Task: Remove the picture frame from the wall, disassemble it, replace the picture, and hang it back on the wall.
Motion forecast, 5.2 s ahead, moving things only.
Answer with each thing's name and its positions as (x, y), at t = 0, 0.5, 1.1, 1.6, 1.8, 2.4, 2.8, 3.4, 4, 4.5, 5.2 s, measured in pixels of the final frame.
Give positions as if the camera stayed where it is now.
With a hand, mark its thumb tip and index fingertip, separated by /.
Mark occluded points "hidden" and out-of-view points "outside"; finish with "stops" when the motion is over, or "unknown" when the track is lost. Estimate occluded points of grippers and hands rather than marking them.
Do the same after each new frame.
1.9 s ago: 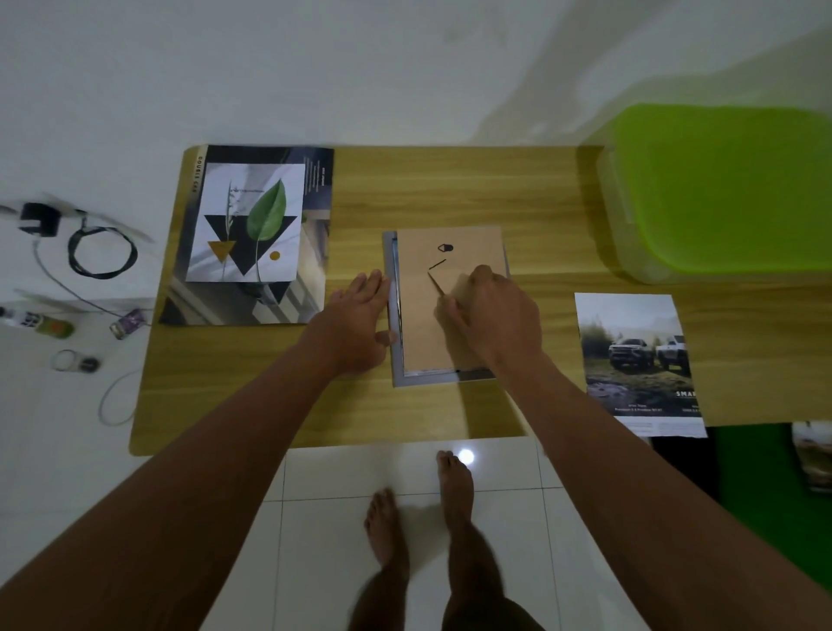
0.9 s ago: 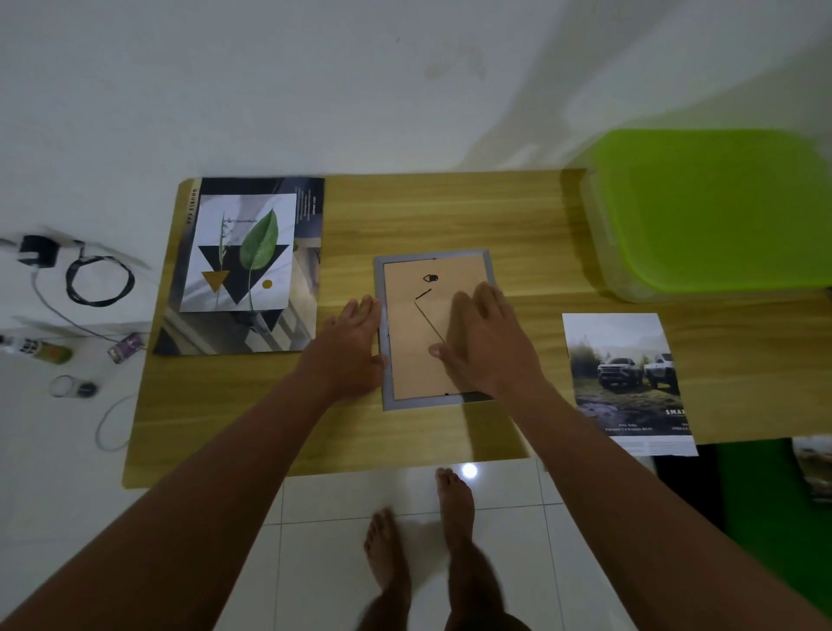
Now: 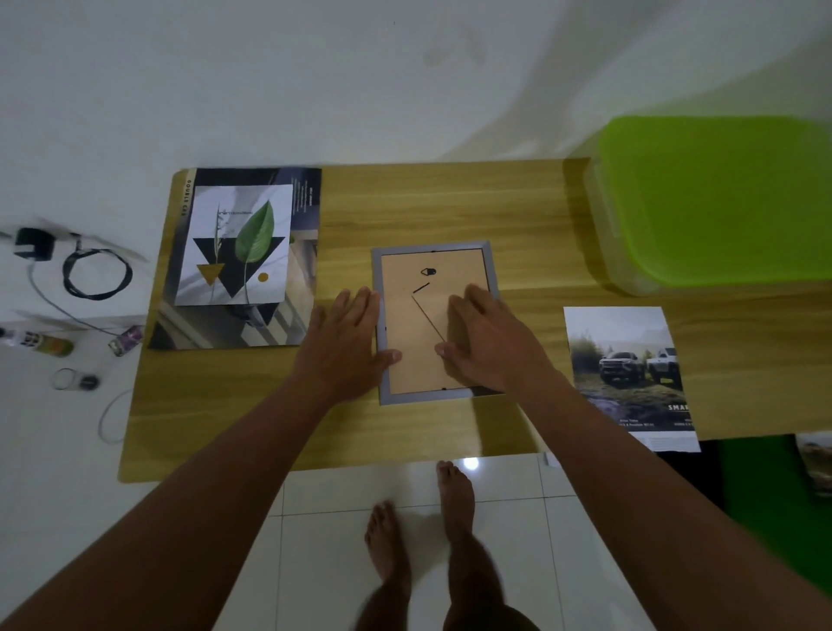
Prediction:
right hand: (439, 345)/(457, 304) (385, 316)/(424, 299) (388, 320)/(421, 296) (390, 321)/(424, 293) (403, 311)/(430, 289) (437, 291)/(436, 249) (438, 292)/(435, 258) (455, 319)/(491, 280) (467, 345)/(504, 304) (467, 346)/(493, 320) (466, 346)/(494, 330)

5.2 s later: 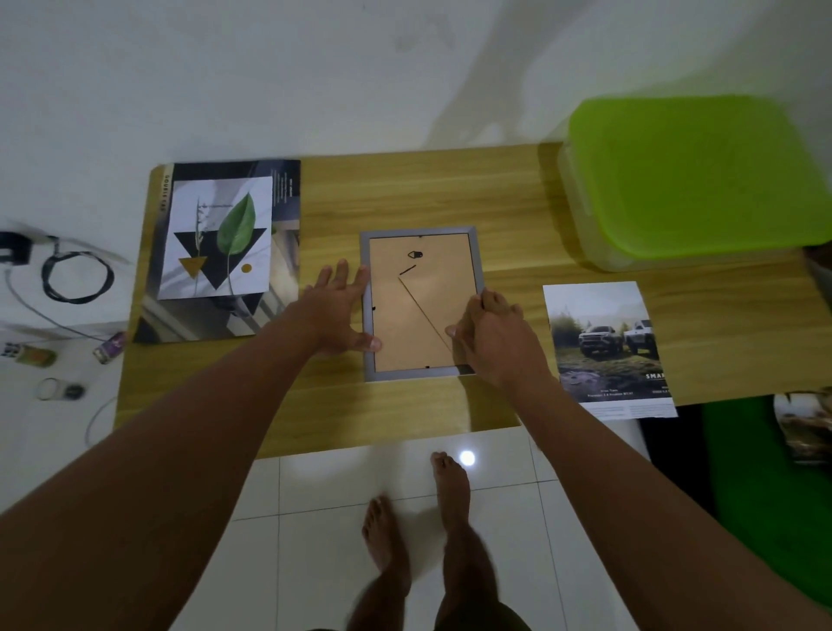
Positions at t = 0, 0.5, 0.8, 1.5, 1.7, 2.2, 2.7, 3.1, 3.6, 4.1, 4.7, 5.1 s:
small white picture frame: (424, 302) (424, 302) (424, 301) (423, 301) (423, 301) (423, 301) (428, 298) (431, 265) (449, 221) (472, 216) (479, 145) hidden
small brown backing board with stand: (424, 302) (424, 302) (424, 301) (423, 301) (423, 301) (423, 301) (429, 298) (434, 265) hidden hidden hidden hidden
left hand: (381, 345)/(363, 261) (381, 345)/(364, 262) (380, 344)/(363, 261) (382, 346)/(360, 261) (388, 336)/(353, 268) (379, 313)/(367, 275) (374, 303)/(364, 271) (396, 262)/(376, 217) (426, 239)/(438, 178) (432, 256)/(337, 172) (379, 206)/(326, 38) unknown
right hand: (450, 325)/(477, 311) (422, 361)/(468, 297) (422, 362)/(469, 300) (421, 363)/(470, 302) (427, 344)/(463, 303) (438, 348)/(472, 285) (448, 330)/(477, 288) (416, 291)/(434, 251) (440, 284)/(455, 185) (550, 259)/(573, 149) (576, 254)/(643, 56) unknown

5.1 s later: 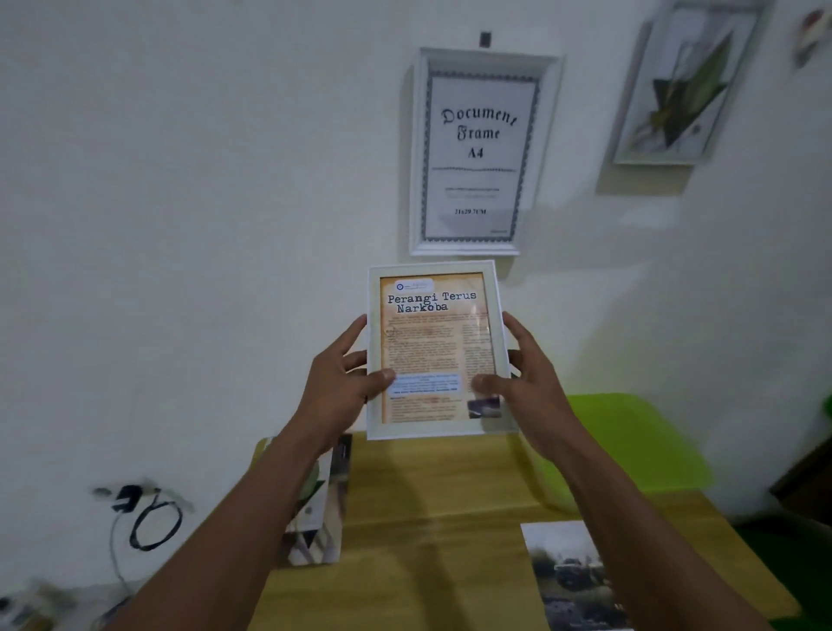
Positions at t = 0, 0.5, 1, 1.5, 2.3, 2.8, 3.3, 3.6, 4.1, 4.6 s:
small white picture frame: (438, 349) (362, 194) (252, 109) (240, 64) (235, 58) (233, 60) (240, 63) (243, 66) (237, 56) (234, 56)
left hand: (393, 376)/(367, 314) (313, 235)/(259, 144) (220, 143)/(166, 42) (220, 103)/(165, 11) (214, 93)/outside (217, 99)/(156, 8) (221, 100)/(159, 5) (222, 103)/(161, 9) (220, 96)/outside (219, 99)/outside
right hand: (479, 387)/(498, 314) (405, 239)/(421, 136) (308, 148)/(327, 60) (301, 104)/(316, 19) (302, 103)/(318, 18) (296, 91)/(311, 9) (301, 99)/(320, 22) (304, 99)/(323, 25) (299, 90)/(316, 10) (295, 95)/(316, 20)

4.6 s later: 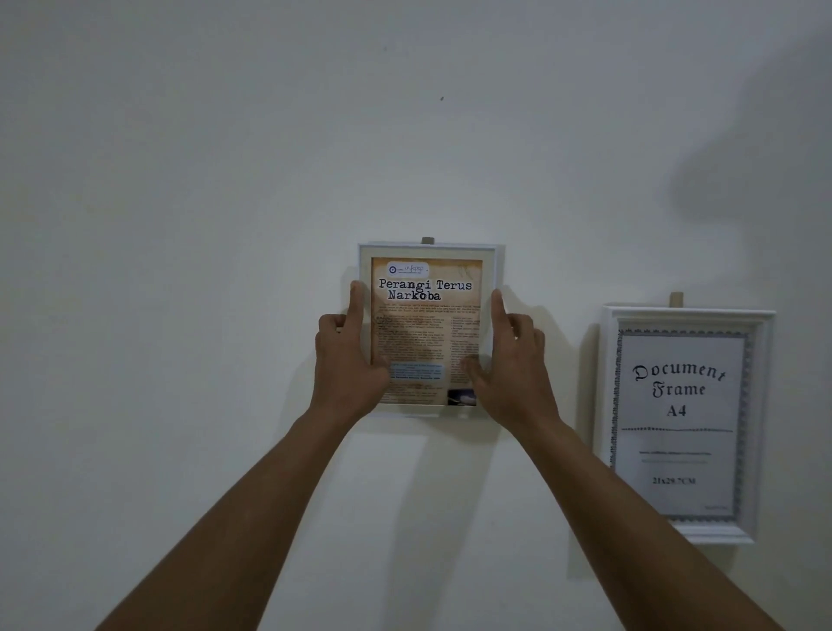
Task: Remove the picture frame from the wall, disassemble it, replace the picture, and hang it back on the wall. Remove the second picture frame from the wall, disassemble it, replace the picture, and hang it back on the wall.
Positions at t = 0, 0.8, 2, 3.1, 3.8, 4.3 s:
left hand: (383, 358)/(349, 279) (393, 358)/(350, 285) (386, 362)/(347, 292) (393, 361)/(348, 297) (529, 373)/(511, 309) (634, 447)/(596, 385)
right hand: (468, 354)/(503, 289) (470, 360)/(501, 300) (473, 359)/(495, 300) (465, 371)/(498, 312) (587, 374)/(618, 317) (741, 438)/(785, 381)

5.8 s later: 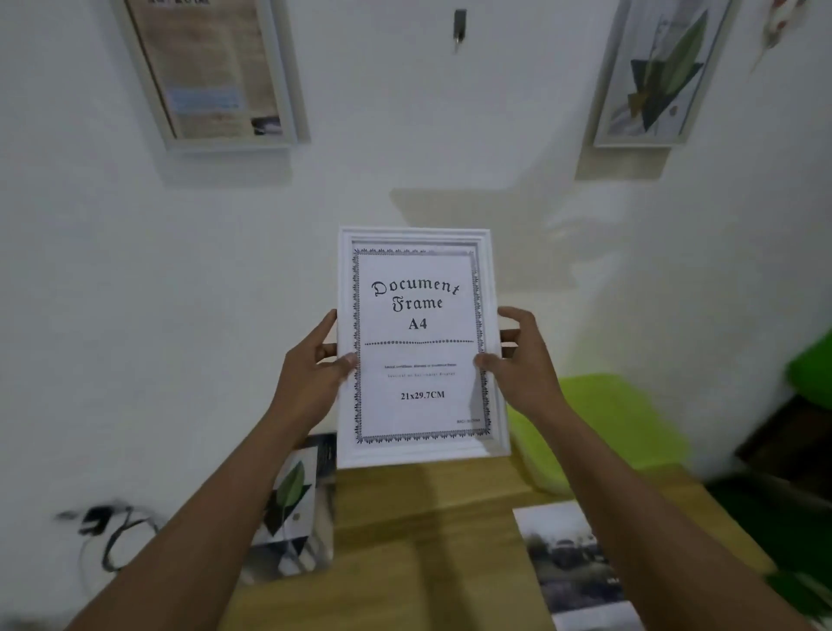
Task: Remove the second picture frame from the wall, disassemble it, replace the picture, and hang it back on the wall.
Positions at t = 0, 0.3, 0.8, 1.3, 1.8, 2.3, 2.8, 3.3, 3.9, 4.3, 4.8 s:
large white A4 document frame: (419, 345) (412, 455) (422, 485) (461, 475) (451, 506) (435, 525) (428, 528) (431, 534) (429, 531) stops
left hand: (355, 355)/(336, 306) (353, 476)/(354, 422) (395, 496)/(380, 440) (451, 492)/(459, 450) (417, 528)/(376, 478) (397, 546)/(371, 498) (398, 547)/(364, 503) (400, 547)/(372, 520) (378, 541)/(368, 494) (380, 547)/(371, 477) (375, 546)/(371, 475)
right hand: (480, 358)/(497, 312) (467, 468)/(473, 432) (428, 468)/(432, 445) (468, 439)/(465, 401) (491, 488)/(487, 437) (485, 508)/(483, 468) (452, 535)/(466, 496) (463, 535)/(467, 505) (425, 486)/(429, 467) (417, 467)/(418, 464) (420, 458)/(423, 467)

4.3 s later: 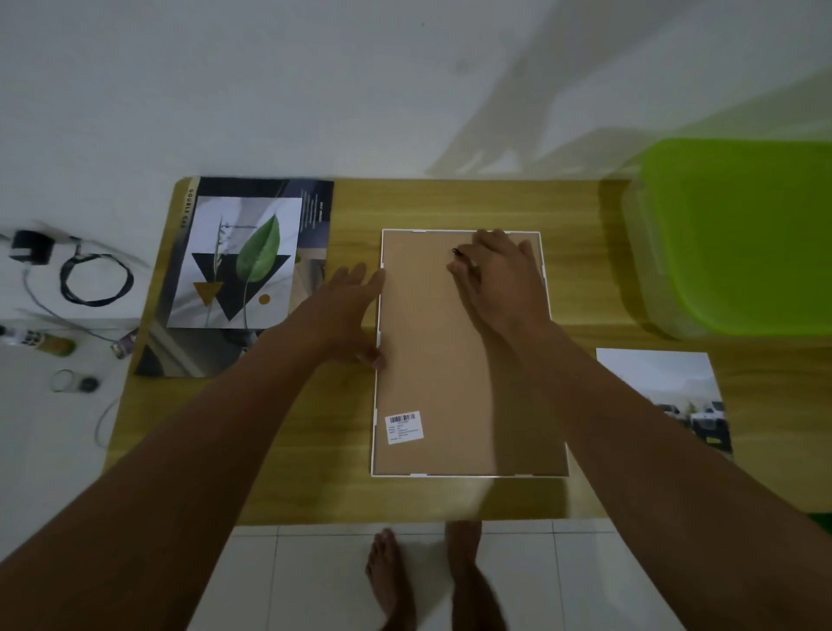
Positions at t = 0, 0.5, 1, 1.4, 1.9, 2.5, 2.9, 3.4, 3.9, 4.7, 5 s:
left hand: (383, 365)/(382, 263) (377, 365)/(382, 261) (379, 369)/(384, 265) (408, 345)/(392, 264) (380, 377)/(384, 265) (383, 372)/(387, 265) (405, 347)/(393, 268) (425, 332)/(396, 249) (441, 339)/(403, 275) (427, 289)/(398, 262) (412, 281)/(407, 270)
right hand: (460, 262)/(461, 255) (467, 247)/(469, 261) (471, 246)/(472, 258) (472, 246)/(473, 259) (477, 249)/(479, 261) (482, 252)/(483, 258) (460, 267)/(472, 262) (453, 322)/(495, 250) (486, 298)/(545, 245) (486, 297)/(539, 260) (487, 299)/(536, 263)

